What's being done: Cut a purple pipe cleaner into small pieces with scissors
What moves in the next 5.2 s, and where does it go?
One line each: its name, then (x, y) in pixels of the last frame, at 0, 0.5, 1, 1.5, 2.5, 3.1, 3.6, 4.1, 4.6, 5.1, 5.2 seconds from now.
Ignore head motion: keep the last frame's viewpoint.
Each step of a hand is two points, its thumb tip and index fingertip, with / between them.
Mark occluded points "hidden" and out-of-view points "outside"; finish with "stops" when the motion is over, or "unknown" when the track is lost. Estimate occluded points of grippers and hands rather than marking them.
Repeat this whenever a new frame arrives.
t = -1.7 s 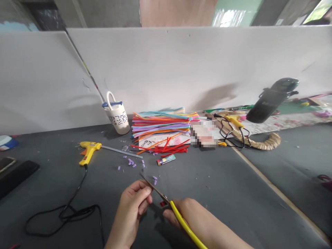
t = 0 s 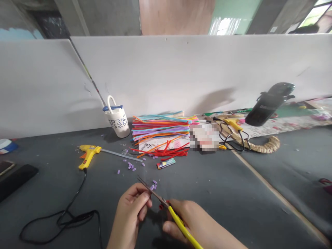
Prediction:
yellow and red scissors: (169, 207) (168, 207) (169, 206) (170, 205) (180, 194) (170, 203) (169, 205) (169, 205) (170, 206) (178, 196) (178, 199)
short purple pipe cleaner: (151, 189) (152, 190) (153, 188) (153, 192) (166, 203) (151, 186) (151, 188) (152, 189) (152, 190) (168, 203) (171, 203)
left hand: (149, 191)/(150, 194) (152, 190)/(151, 195) (152, 189)/(152, 194) (152, 190)/(151, 198) (167, 199)/(163, 205) (150, 187)/(150, 193) (151, 188)/(151, 192) (152, 188)/(151, 193) (152, 189)/(151, 194) (169, 200)/(168, 208) (169, 199)/(169, 208)
right hand: (162, 228)/(174, 225) (164, 226)/(174, 225) (164, 227)/(173, 225) (166, 217)/(171, 228) (170, 202)/(174, 205) (167, 223)/(175, 218) (166, 223)/(174, 222) (166, 227)/(173, 224) (167, 216)/(171, 224) (174, 209)/(170, 207) (174, 207)/(171, 208)

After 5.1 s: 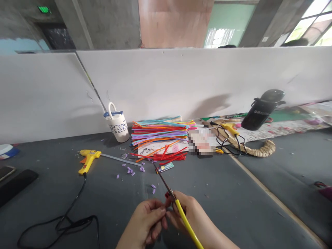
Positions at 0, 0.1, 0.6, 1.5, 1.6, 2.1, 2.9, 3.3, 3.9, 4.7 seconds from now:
yellow and red scissors: (176, 200) (176, 203) (176, 196) (167, 209) (167, 209) (168, 210) (176, 200) (180, 204) (171, 207) (168, 213)
short purple pipe cleaner: (167, 207) (169, 207) (150, 190) (151, 192) (151, 193) (151, 193) (167, 212) (168, 211) (146, 190) (150, 192)
left hand: (167, 204)/(166, 212) (167, 203)/(167, 212) (151, 192)/(151, 198) (150, 192)/(149, 197) (151, 192)/(149, 197) (150, 192)/(150, 196) (166, 206)/(162, 204) (168, 206)/(165, 208) (146, 190)/(146, 196) (148, 193)/(148, 199)
right hand: (172, 213)/(168, 211) (172, 211)/(169, 212) (168, 216)/(172, 210) (164, 231)/(172, 227) (164, 231)/(172, 226) (164, 229)/(172, 228) (170, 216)/(168, 215) (171, 211)/(173, 216) (166, 229)/(174, 222) (164, 233)/(175, 235)

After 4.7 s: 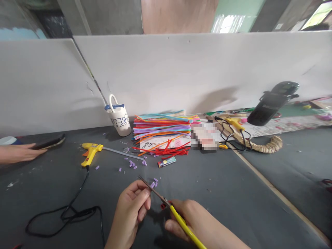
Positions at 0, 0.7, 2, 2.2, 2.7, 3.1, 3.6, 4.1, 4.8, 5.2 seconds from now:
yellow and red scissors: (171, 206) (171, 206) (179, 190) (171, 204) (170, 205) (170, 205) (175, 193) (183, 182) (179, 193) (177, 203)
short purple pipe cleaner: (152, 186) (152, 186) (157, 187) (149, 182) (153, 188) (153, 187) (154, 188) (155, 186) (168, 205) (169, 205)
left hand: (150, 187)/(150, 192) (151, 186)/(151, 191) (157, 189)/(156, 197) (148, 185)/(148, 192) (151, 189)/(151, 196) (152, 189)/(152, 194) (154, 186)/(155, 194) (156, 185)/(154, 187) (168, 202)/(169, 205) (167, 200)/(169, 208)
right hand: (166, 225)/(177, 227) (168, 219)/(176, 228) (171, 210)/(175, 205) (166, 227)/(173, 215) (164, 227)/(175, 223) (166, 224)/(175, 224) (168, 206)/(174, 213) (179, 189)/(180, 186) (175, 203)/(175, 204) (175, 207)/(175, 207)

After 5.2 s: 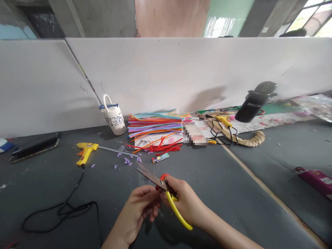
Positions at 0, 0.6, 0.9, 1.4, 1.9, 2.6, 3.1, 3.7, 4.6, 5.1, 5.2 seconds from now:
yellow and red scissors: (168, 192) (167, 192) (167, 189) (163, 195) (162, 197) (161, 198) (161, 197) (179, 172) (164, 144) (156, 141) (157, 140)
short purple pipe cleaner: (160, 194) (159, 193) (143, 180) (143, 181) (142, 180) (143, 181) (144, 181) hidden hidden hidden hidden
left hand: (159, 190)/(161, 197) (162, 191)/(161, 192) (145, 181)/(144, 184) (143, 182)/(142, 183) (141, 181)/(141, 184) (144, 181)/(142, 186) (144, 179)/(143, 185) (137, 176)/(136, 181) (133, 178)/(136, 180) (98, 164)/(103, 163) (96, 162)/(100, 161)
right hand: (166, 196)/(166, 196) (164, 197)/(167, 197) (158, 206)/(165, 191) (156, 213)/(162, 209) unknown

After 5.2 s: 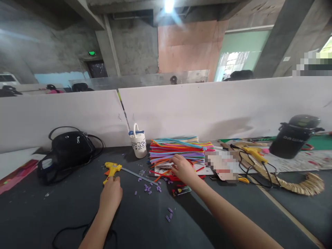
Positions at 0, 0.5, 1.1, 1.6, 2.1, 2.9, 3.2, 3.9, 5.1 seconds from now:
bunch of small purple pipe cleaner pieces: (148, 188) (148, 188) (148, 188) (148, 188) (148, 188) (162, 205) (172, 231) stops
left hand: (120, 185)/(122, 184) (144, 188)/(147, 189) (128, 157)/(127, 153) (123, 156)/(122, 153) (132, 157)/(131, 154) (161, 221)/(166, 227) (145, 178)/(144, 173) (144, 180)/(143, 174) (147, 182)/(150, 183)
right hand: (171, 165)/(168, 164) (174, 181)/(171, 184) (182, 193)/(179, 197) (182, 195)/(177, 198) (174, 187)/(171, 190) (166, 217)/(166, 219) (169, 194)/(167, 193) unknown

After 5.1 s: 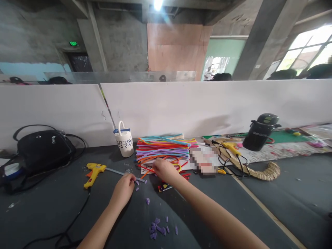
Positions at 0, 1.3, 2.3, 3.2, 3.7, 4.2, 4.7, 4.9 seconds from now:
colorful lighter: (165, 187) hidden hidden (162, 187) (152, 187) stops
bunch of small purple pipe cleaner pieces: (157, 228) (157, 228) (157, 228) (157, 228) (157, 228) (158, 225) (161, 225) (165, 224)
left hand: (133, 180)/(136, 182) (150, 182)/(150, 174) (142, 197)/(146, 202) (151, 212)/(159, 212) (148, 204)/(149, 213) (151, 226)/(157, 214) (163, 227)/(165, 226) (170, 230)/(170, 234)
right hand: (152, 170)/(152, 165) (152, 179)/(151, 173) (150, 179)/(148, 173) (165, 187)/(165, 184) (172, 191)/(169, 196) (179, 217)/(176, 217) (174, 223)/(173, 226) (173, 229)/(170, 233)

